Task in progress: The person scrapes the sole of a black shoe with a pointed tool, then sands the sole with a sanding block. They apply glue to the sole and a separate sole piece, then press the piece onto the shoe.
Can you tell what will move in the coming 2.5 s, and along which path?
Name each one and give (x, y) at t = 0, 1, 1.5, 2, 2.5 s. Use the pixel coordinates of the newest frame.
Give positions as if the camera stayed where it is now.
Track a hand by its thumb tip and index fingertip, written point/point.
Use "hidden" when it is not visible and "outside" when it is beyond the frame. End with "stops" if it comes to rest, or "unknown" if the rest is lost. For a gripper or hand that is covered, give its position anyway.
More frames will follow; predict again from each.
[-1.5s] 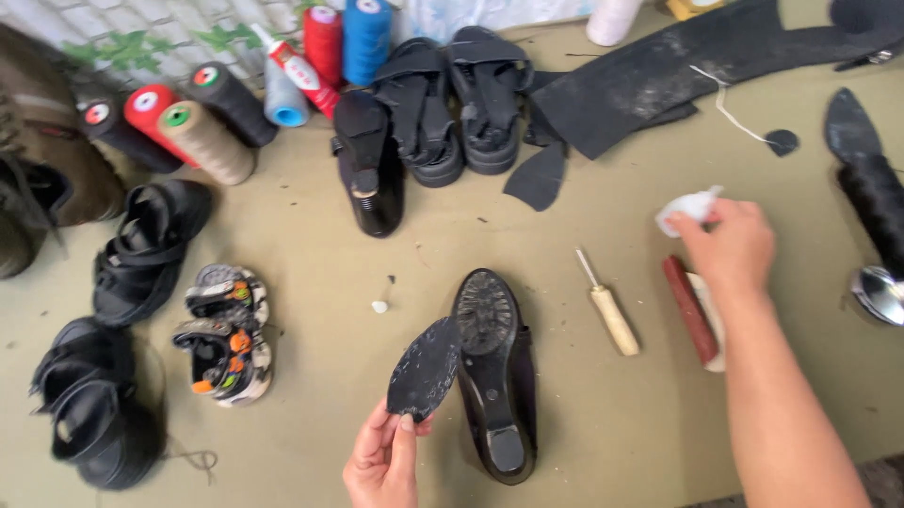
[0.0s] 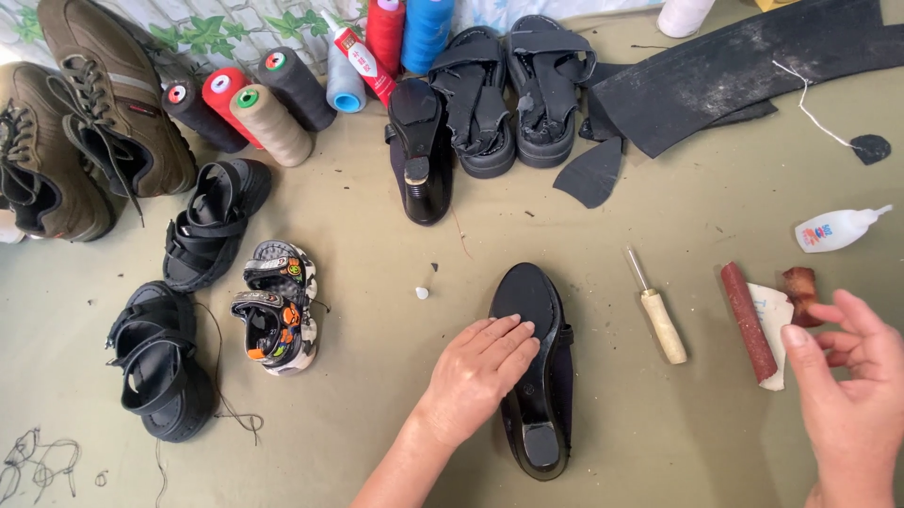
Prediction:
small white glue cap: (421, 292) (421, 292) (421, 292) (419, 293) (477, 303)
left hand: (515, 341)/(532, 344) (517, 351)/(534, 352) (512, 333)/(540, 298) (418, 301)/(414, 273) (470, 309)/(475, 301)
right hand: (791, 334)/(841, 293) (671, 367)/(685, 330) (612, 384)/(613, 356) (655, 377)/(659, 352) (672, 393)/(678, 363)

